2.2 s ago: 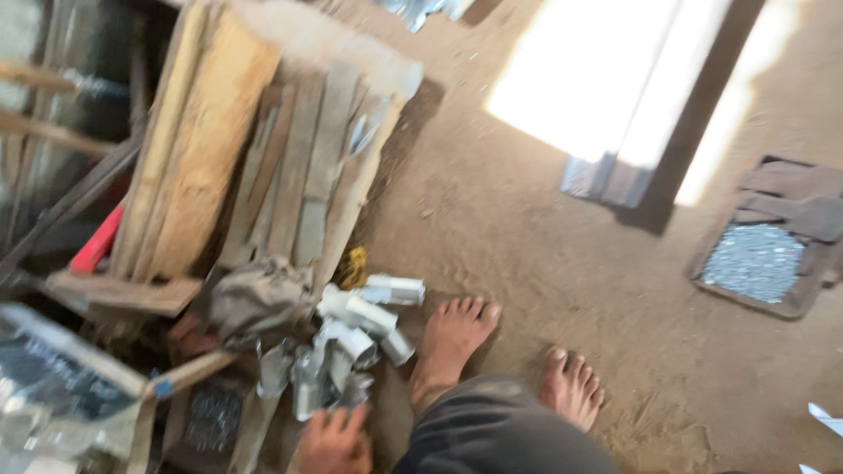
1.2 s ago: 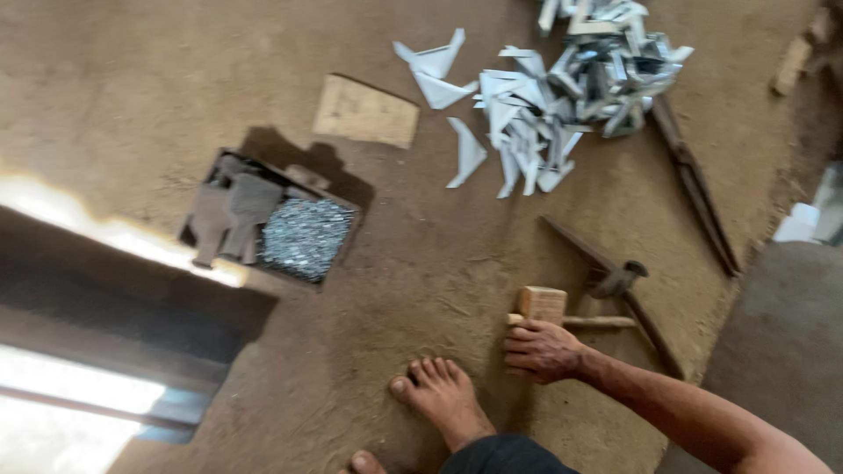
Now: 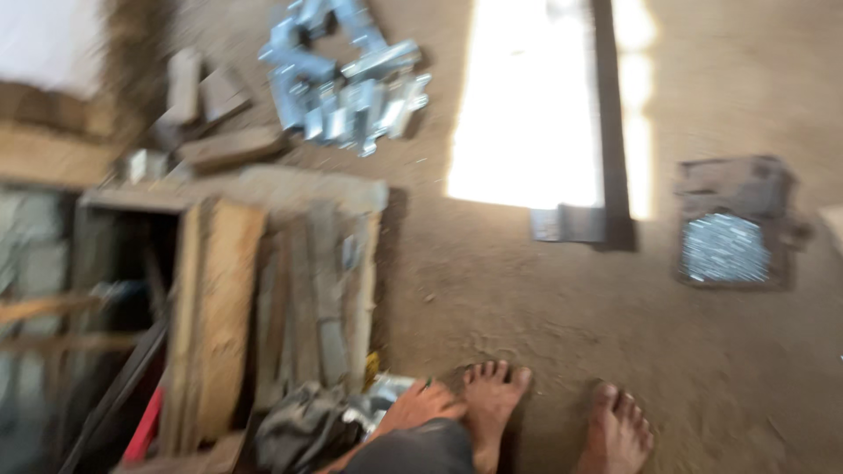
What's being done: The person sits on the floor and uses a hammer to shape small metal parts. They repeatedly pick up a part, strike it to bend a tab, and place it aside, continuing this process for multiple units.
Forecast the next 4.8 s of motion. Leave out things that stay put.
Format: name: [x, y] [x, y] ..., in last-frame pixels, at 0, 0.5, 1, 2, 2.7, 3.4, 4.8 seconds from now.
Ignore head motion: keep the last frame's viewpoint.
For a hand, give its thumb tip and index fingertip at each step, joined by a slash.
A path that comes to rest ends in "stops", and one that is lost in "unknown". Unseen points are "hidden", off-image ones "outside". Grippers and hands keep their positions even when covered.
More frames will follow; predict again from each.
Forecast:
wooden-handled hammer: [72, 342] [72, 342] [72, 342] [72, 342] [72, 342] [72, 342] [121, 237]
long iron shears: [119, 392] [119, 392] [119, 392] [119, 392] [75, 418] outside [18, 472]
left hand: [504, 380]/[496, 362] [416, 379]/[412, 367] [257, 275]/[231, 263] [279, 254]/[245, 246] [245, 258]/[212, 247] [243, 260]/[197, 247] [291, 251]/[263, 238]

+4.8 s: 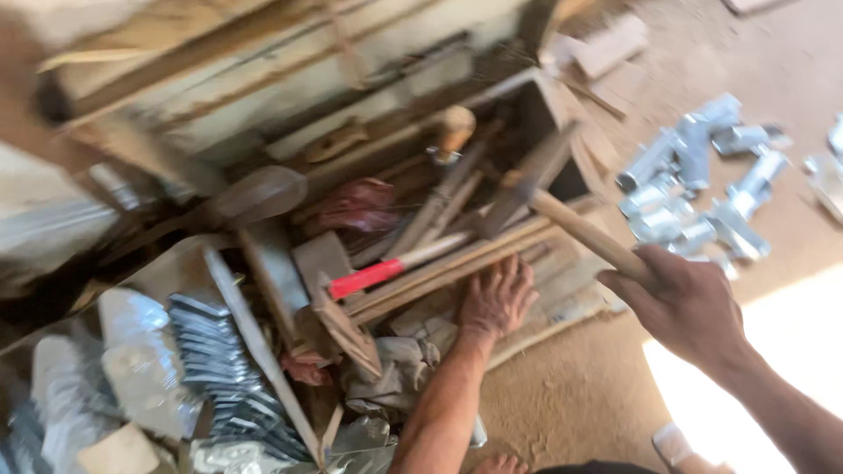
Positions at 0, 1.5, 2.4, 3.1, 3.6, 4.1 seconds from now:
wooden-handled hammer: [560, 213] outside stops
left hand: [541, 293]/[532, 254] [684, 326]/[723, 299] outside outside outside outside
right hand: [610, 287]/[631, 283] outside outside outside outside outside

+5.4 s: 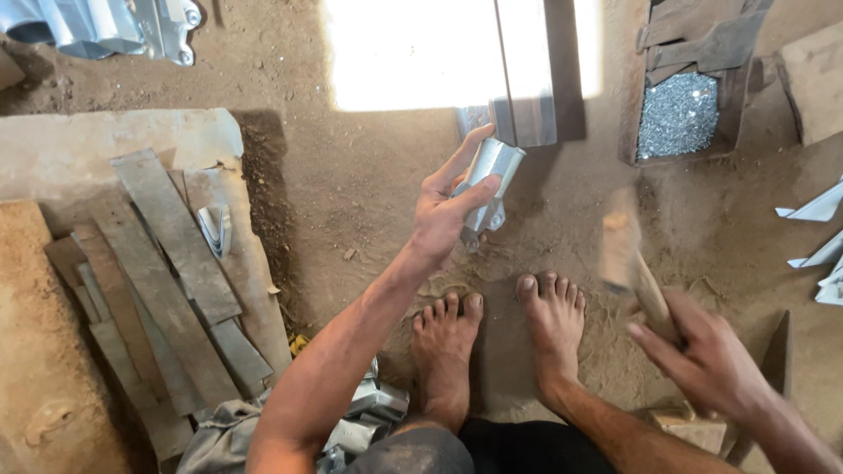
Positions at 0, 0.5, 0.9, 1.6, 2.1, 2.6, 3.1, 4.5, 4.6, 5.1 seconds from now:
wooden-handled hammer: [637, 274] [598, 218] [578, 185] [621, 234] [578, 193] [747, 271] [589, 300] stops
tubular metal bracket: [489, 182] [483, 176] [484, 172] [482, 173] [480, 176] [483, 177] [476, 183] [475, 222] stops
left hand: [494, 183]/[482, 125] [493, 180]/[484, 123] [490, 175]/[483, 120] [490, 176]/[485, 122] [488, 176]/[480, 120] [488, 175]/[483, 119] [466, 199]/[457, 140] [496, 228]/[490, 185] [496, 226]/[492, 185] [501, 220]/[497, 178]
right hand: [640, 331]/[650, 311] [606, 254]/[620, 254] [608, 254]/[624, 251] [609, 262]/[625, 245] [601, 251]/[622, 253] [606, 291]/[597, 279] [629, 281]/[632, 261] [518, 192]/[517, 179] [506, 219]/[494, 194] [477, 213]/[478, 190]

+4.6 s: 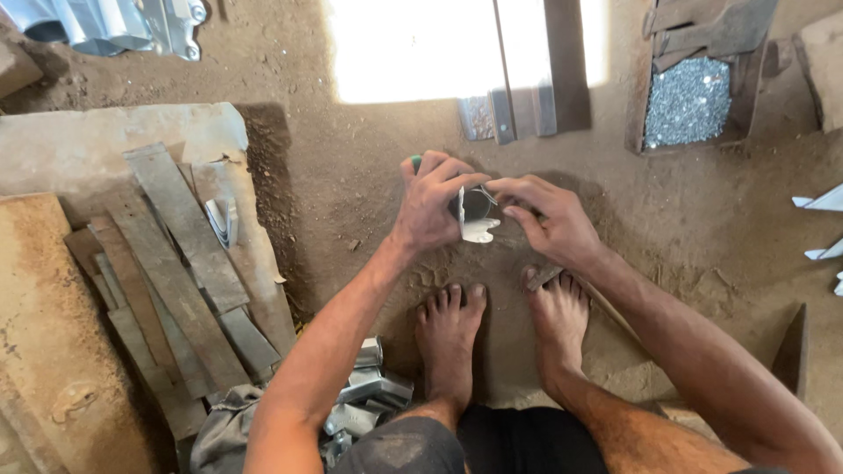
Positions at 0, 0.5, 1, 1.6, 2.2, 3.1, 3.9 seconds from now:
wooden-handled hammer: [595, 298] [595, 298] [595, 298] [601, 271] [594, 194] [601, 231] [580, 189]
tubular metal bracket: [477, 212] [476, 212] [478, 210] [460, 152] [465, 163] [466, 159] [464, 155]
left hand: [498, 217]/[493, 176] [502, 211]/[498, 169] [495, 222]/[497, 177] [480, 167]/[474, 139] [480, 178]/[474, 151] [470, 175]/[470, 151] [469, 173]/[471, 149]
right hand: [507, 210]/[495, 185] [479, 204]/[479, 181] [502, 187]/[505, 167] [616, 314]/[628, 292] [609, 240]/[627, 243] [598, 244]/[616, 249] [607, 234]/[629, 233]

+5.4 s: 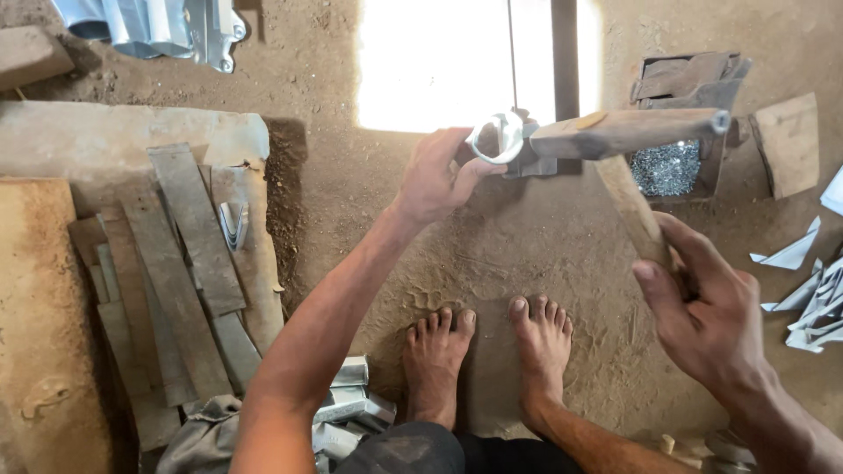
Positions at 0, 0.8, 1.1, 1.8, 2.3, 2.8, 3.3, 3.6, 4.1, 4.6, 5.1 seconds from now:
wooden-handled hammer: [622, 178] [592, 150] [593, 167] [614, 133] [612, 200] [580, 213] [540, 308] stops
tubular metal bracket: [497, 138] [505, 136] [504, 137] [496, 137] [484, 219] [484, 219] [581, 75] outside stops
bunch of tubular metal brackets: [151, 29] [151, 29] [151, 29] [151, 29] [151, 29] [151, 29] [151, 29] [151, 29] outside outside outside
left hand: [493, 157]/[495, 133] [491, 160]/[491, 142] [491, 160]/[492, 137] [492, 167]/[484, 142] [475, 178]/[513, 188] [476, 172]/[515, 184] [571, 93]/[544, 64] outside outside outside outside
right hand: [648, 273]/[660, 226] [634, 232]/[634, 191] [640, 235]/[640, 194] [636, 226]/[634, 192] [622, 276]/[636, 235] [606, 283]/[616, 251] [569, 342]/[572, 323] [586, 165]/[584, 138] outside outside outside

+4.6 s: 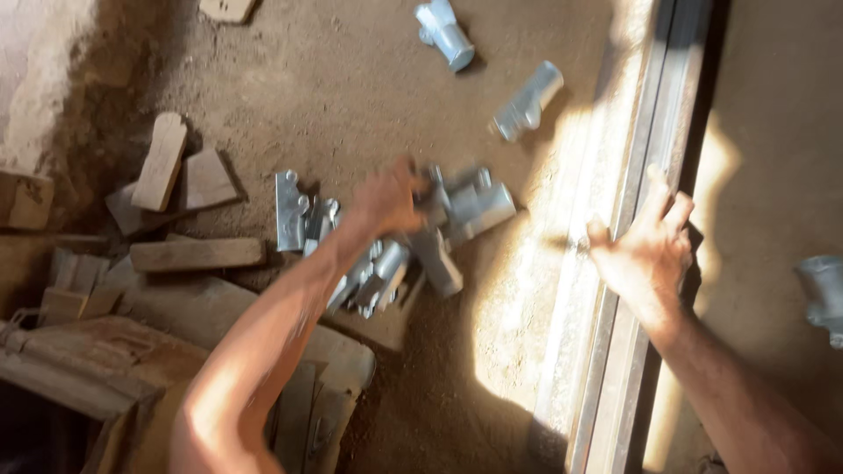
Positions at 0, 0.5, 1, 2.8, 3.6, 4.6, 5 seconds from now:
bunch of tubular metal brackets: [402, 237] [430, 262] [430, 262] outside outside [430, 451] [429, 465]
tubular metal bracket: [445, 34] [464, 22] [574, 233] hidden hidden hidden hidden
steel rail anvil: [639, 237] [639, 237] [639, 237] [639, 237] [569, 328] outside outside
left hand: [432, 220]/[433, 186] [511, 13]/outside [592, 253]/[613, 225] [544, 409]/[535, 365] [602, 473]/[568, 456] outside outside

